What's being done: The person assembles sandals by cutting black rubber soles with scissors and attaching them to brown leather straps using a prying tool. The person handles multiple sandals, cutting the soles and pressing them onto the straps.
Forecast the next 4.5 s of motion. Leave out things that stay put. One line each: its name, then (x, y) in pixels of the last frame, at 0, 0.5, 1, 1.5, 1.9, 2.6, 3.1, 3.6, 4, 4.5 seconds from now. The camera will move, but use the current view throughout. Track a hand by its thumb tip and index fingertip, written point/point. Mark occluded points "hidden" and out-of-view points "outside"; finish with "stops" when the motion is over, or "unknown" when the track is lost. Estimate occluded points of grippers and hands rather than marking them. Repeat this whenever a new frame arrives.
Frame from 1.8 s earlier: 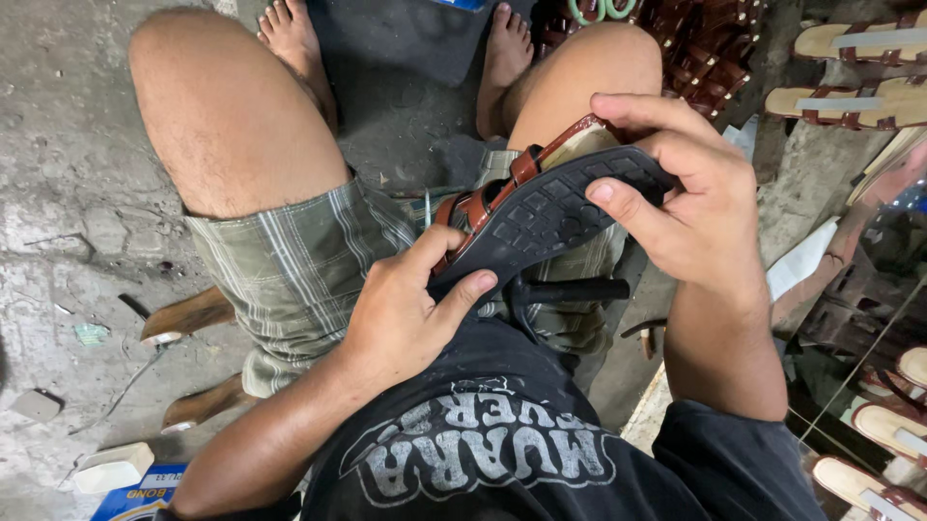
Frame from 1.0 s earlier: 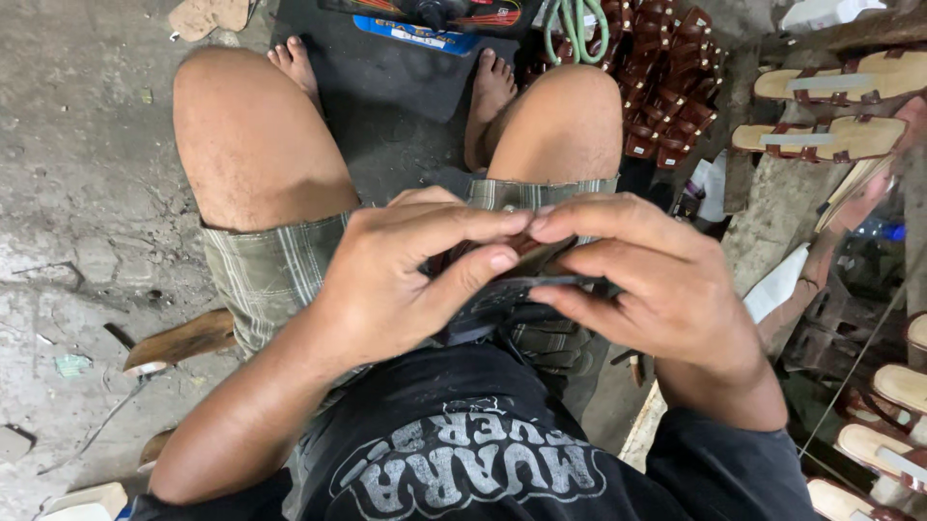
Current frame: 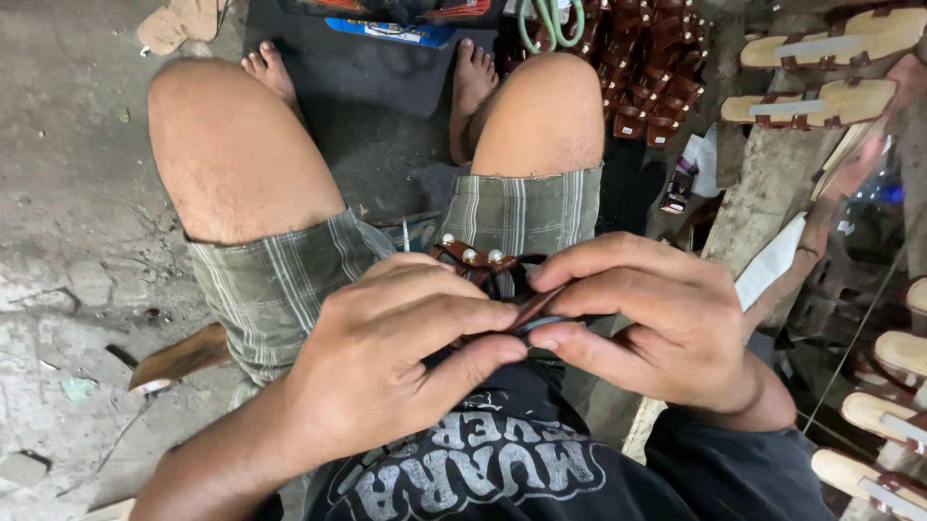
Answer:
brown leather sandal with black sole: (507, 289) (501, 289) (455, 282) (419, 261) (447, 214) (523, 175) (517, 199) (531, 206) (518, 293) (462, 310)
left hand: (513, 351)/(505, 312) (470, 338)/(465, 303) (480, 296)/(451, 249) (387, 215)/(370, 198) (267, 164)/(253, 134) (538, 177)/(524, 161) (550, 220)/(544, 197) (571, 223)/(555, 187) (513, 316)/(493, 264) (465, 336)/(428, 273)
right hand: (541, 332)/(555, 300) (572, 297)/(579, 282) (504, 274)/(517, 256) (489, 268)/(496, 254) (555, 231)/(582, 183) (575, 191)/(586, 168) (544, 231)/(565, 188) (593, 234)/(585, 193) (580, 321)/(562, 273) (522, 327)/(502, 265)

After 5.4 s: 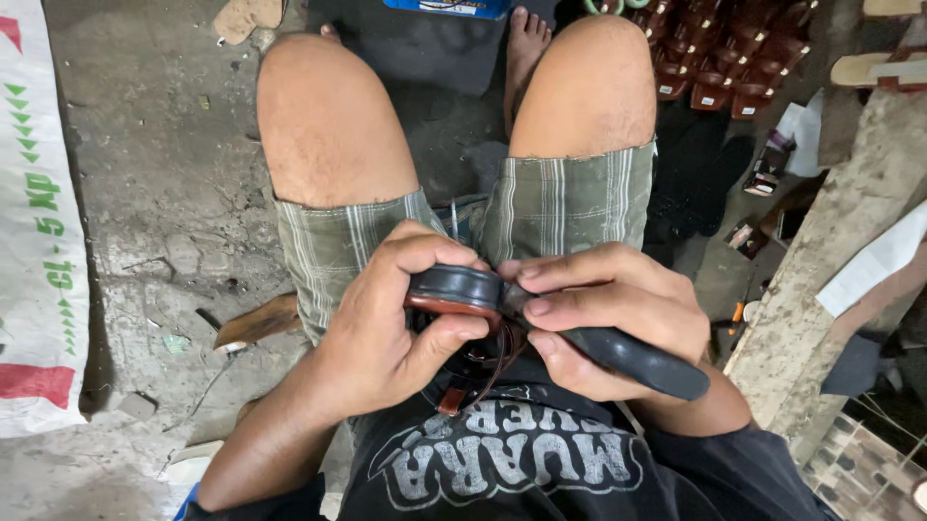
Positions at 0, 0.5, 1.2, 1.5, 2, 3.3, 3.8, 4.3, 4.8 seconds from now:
brown leather sandal with black sole: (461, 311) (477, 311) (467, 284) (469, 307) (539, 214) (452, 246) (454, 248) (456, 251) (477, 253)
black-handled hammer-like prying tool: (608, 347) (663, 388) (613, 322) (634, 342) (714, 223) (570, 335) (579, 328) (581, 325) (627, 308)
left hand: (484, 326)/(456, 248) (515, 338)/(486, 264) (498, 310)/(468, 226) (477, 323)/(429, 240) (440, 243)/(438, 209) (477, 331)/(406, 175) (470, 343)/(420, 192) (478, 328)/(423, 200) (500, 312)/(443, 195)
right hand: (537, 330)/(544, 308) (557, 353)/(561, 336) (538, 304)/(539, 291) (573, 311)/(579, 284) (630, 208)/(669, 167) (522, 340)/(523, 322) (528, 338)/(529, 322) (528, 335)/(529, 320) (553, 339)/(547, 319)

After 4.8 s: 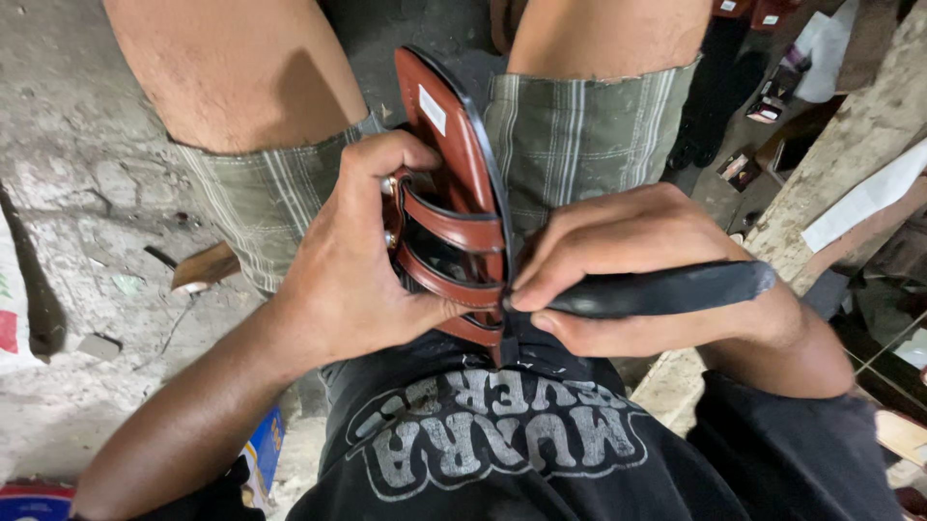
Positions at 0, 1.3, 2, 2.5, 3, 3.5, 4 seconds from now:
brown leather sandal with black sole: (456, 224) (442, 260) (464, 241) (472, 241) (497, 241) (497, 258) (488, 244)
black-handled hammer-like prying tool: (637, 292) (617, 298) (682, 297) (650, 290) (684, 298) (705, 317) (744, 334)
left hand: (484, 291)/(411, 152) (475, 299)/(397, 102) (511, 300)/(446, 88) (506, 300)/(484, 150) (528, 295)/(532, 166) (527, 299)/(535, 215) (540, 333)/(580, 120)
right hand: (547, 324)/(540, 302) (532, 312)/(533, 293) (566, 312)/(568, 285) (565, 301)/(569, 279) (570, 305)/(578, 285) (591, 322)/(595, 300) (605, 336)/(608, 309)

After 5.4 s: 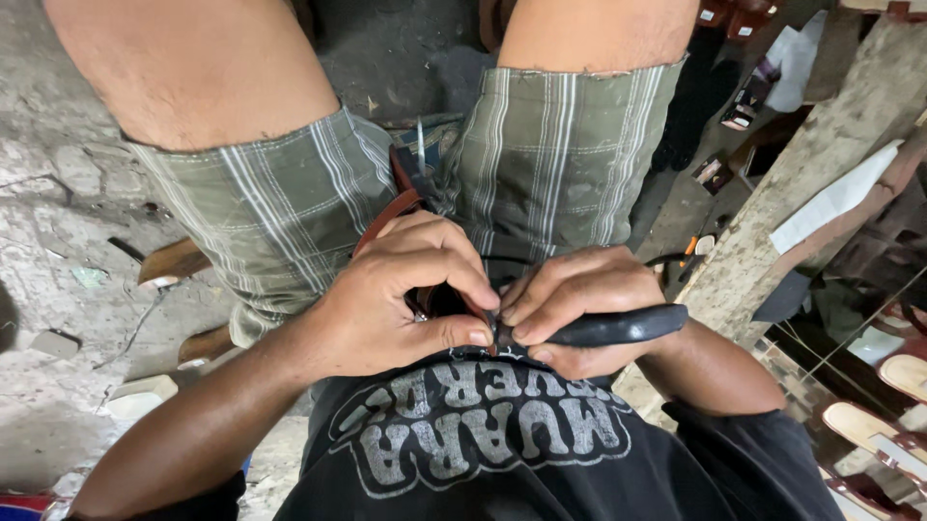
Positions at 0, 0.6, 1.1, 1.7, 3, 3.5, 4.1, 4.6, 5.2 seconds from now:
brown leather sandal with black sole: (449, 301) (456, 287) (467, 273) (481, 257) (475, 199) (487, 204) (510, 216) (507, 232) (507, 238)
black-handled hammer-like prying tool: (597, 329) (615, 313) (582, 327) (610, 300) (607, 309) (619, 299) (629, 292) (615, 287) (626, 256)
left hand: (484, 344)/(490, 304) (510, 327)/(496, 281) (482, 331)/(487, 265) (513, 333)/(528, 283) (492, 316)/(489, 92) (512, 325)/(519, 105) (520, 321)/(564, 164) (499, 289)/(541, 97) (491, 262)/(515, 97)
right hand: (533, 350)/(532, 331) (533, 348)/(536, 288) (527, 352)/(531, 306) (556, 333)/(551, 312) (554, 327)/(553, 301) (558, 321)/(557, 303) (557, 312)/(560, 295) (558, 310)/(554, 291) (549, 284)/(551, 262)

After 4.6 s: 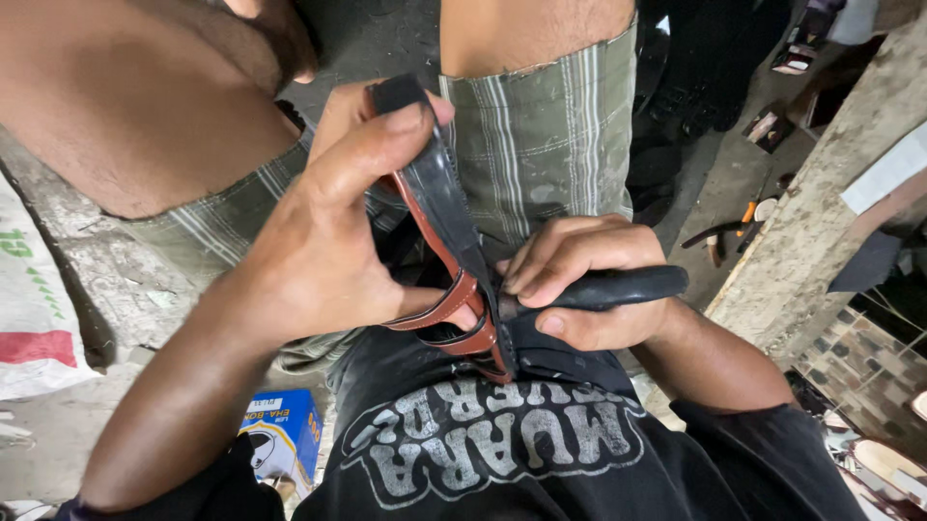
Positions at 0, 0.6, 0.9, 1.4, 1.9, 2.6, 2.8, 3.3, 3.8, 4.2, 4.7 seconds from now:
brown leather sandal with black sole: (449, 253) (462, 254) (465, 256) (473, 266) (478, 261) (462, 240) (461, 234) (581, 175) (409, 164) (467, 254) (353, 160)
black-handled hammer-like prying tool: (597, 289) (589, 258) (593, 258) (599, 241) (616, 237) (613, 270) (609, 283) (607, 268) (605, 253) (603, 244) (603, 244)
left hand: (470, 303)/(429, 118) (460, 275)/(431, 111) (475, 265)/(441, 127) (458, 261)/(436, 125) (476, 270)/(465, 129) (478, 294)/(405, 89) (482, 289)/(398, 89) (355, 171)/(296, 87) (220, 156)/(340, 72) (368, 234)/(441, 174) (248, 170)/(298, 119)
right hand: (540, 318)/(535, 297) (525, 292)/(522, 269) (517, 296)/(518, 276) (543, 271)/(539, 248) (543, 277)/(532, 255) (551, 307)/(545, 287) (534, 316)/(534, 297) (544, 286)/(552, 206) (512, 247)/(498, 194) (573, 201)/(506, 173) (469, 314)/(438, 197)

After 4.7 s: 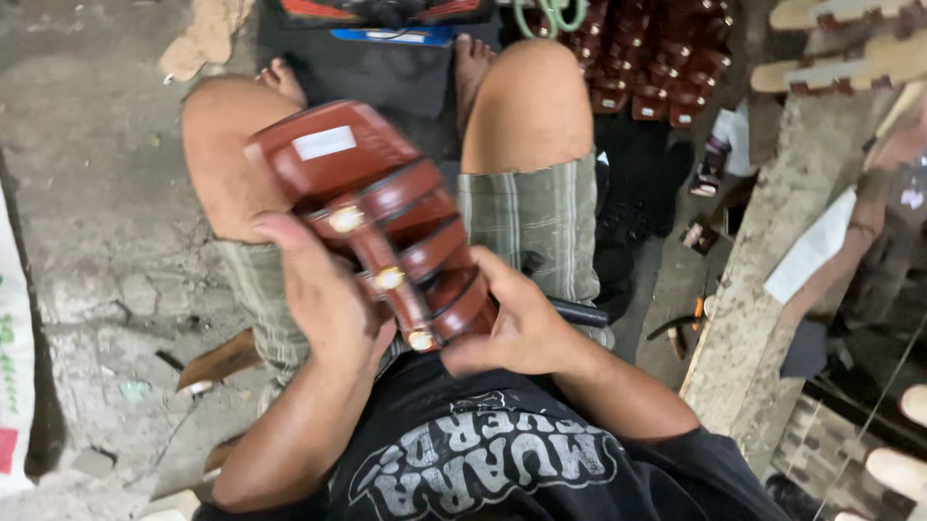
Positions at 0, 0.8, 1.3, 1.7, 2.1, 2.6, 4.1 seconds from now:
brown leather sandal with black sole: (380, 232) (403, 284) (386, 252) (384, 280) (372, 241) (80, 201) (180, 182)
left hand: (305, 237)/(333, 207) (413, 267)/(408, 230) (387, 243)/(390, 209) (334, 216)/(357, 188) (233, 161)/(353, 140) outside/(21, 148) (230, 198)/(210, 210)
right hand: (468, 340)/(439, 259) (448, 313)/(430, 299) (449, 303)/(432, 303) (457, 323)/(444, 324) (444, 305)/(417, 303) (582, 139)/(570, 123) (607, 94)/(606, 101)

